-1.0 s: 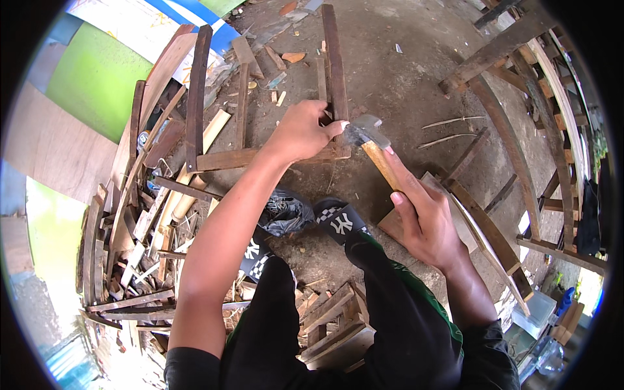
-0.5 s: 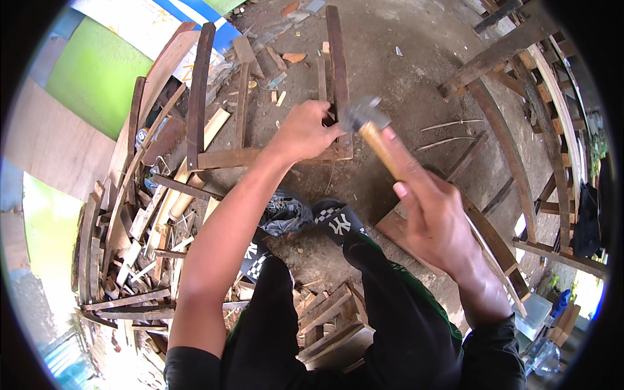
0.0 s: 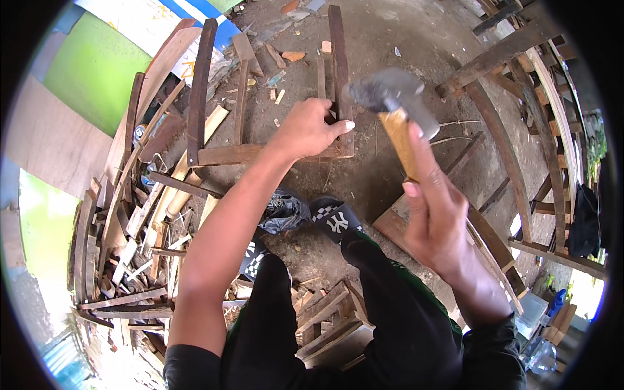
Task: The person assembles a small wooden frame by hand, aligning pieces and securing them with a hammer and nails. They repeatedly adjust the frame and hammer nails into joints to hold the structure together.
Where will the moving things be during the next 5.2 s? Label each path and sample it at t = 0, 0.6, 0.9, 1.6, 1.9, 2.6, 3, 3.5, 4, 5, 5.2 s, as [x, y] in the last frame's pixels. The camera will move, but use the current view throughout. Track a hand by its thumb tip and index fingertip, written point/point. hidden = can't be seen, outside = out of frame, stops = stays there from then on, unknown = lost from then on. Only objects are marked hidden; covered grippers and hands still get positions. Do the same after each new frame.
claw hammer with wooden handle: [402, 141] [382, 153] [388, 166] [363, 150] [363, 144] [362, 143] [398, 154] [398, 160] [397, 159] [386, 169] [423, 149]
left hand: [344, 127]/[332, 122] [348, 126]/[338, 117] [350, 127]/[333, 121] [355, 135]/[340, 127] [364, 103]/[345, 117] [356, 95]/[342, 98] [359, 95]/[339, 96] [364, 85]/[343, 95] [363, 86]/[344, 95] [361, 88]/[341, 95] [350, 84]/[331, 95]
right hand: [402, 185]/[400, 123] [402, 190]/[394, 135] [400, 194]/[399, 143] [356, 148]/[344, 144] [354, 145]/[343, 136] [354, 143]/[342, 136] [390, 158]/[382, 155] [411, 182]/[405, 159] [409, 182]/[406, 158] [396, 190]/[396, 166] [427, 174]/[418, 139]

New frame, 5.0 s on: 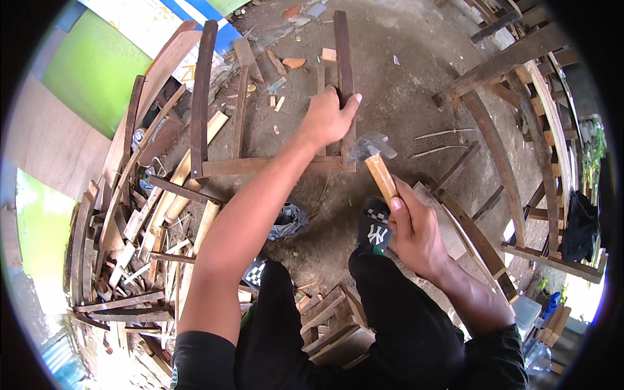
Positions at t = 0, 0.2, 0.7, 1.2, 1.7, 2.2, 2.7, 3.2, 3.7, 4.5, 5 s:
claw hammer with wooden handle: [382, 180] [418, 163] [427, 163] [372, 173] [359, 175] [355, 170] [352, 169] [356, 174] [353, 166] [354, 165] [365, 163]
left hand: [358, 98]/[338, 104] [347, 94]/[327, 104] [355, 95]/[331, 104] [358, 95]/[334, 103] [356, 97]/[340, 112] [350, 95]/[338, 110] [348, 94]/[335, 110] [352, 94]/[337, 109] [347, 88]/[330, 108] [350, 91]/[333, 110] [353, 89]/[336, 101]
right hand: [392, 201]/[391, 176] [422, 188]/[414, 153] [416, 187]/[412, 153] [381, 173]/[359, 180] [360, 173]/[352, 194] [340, 173]/[344, 183] [336, 169]/[339, 175] [355, 170]/[346, 183] [323, 162]/[334, 178] [323, 164]/[331, 162] [340, 167]/[351, 152]

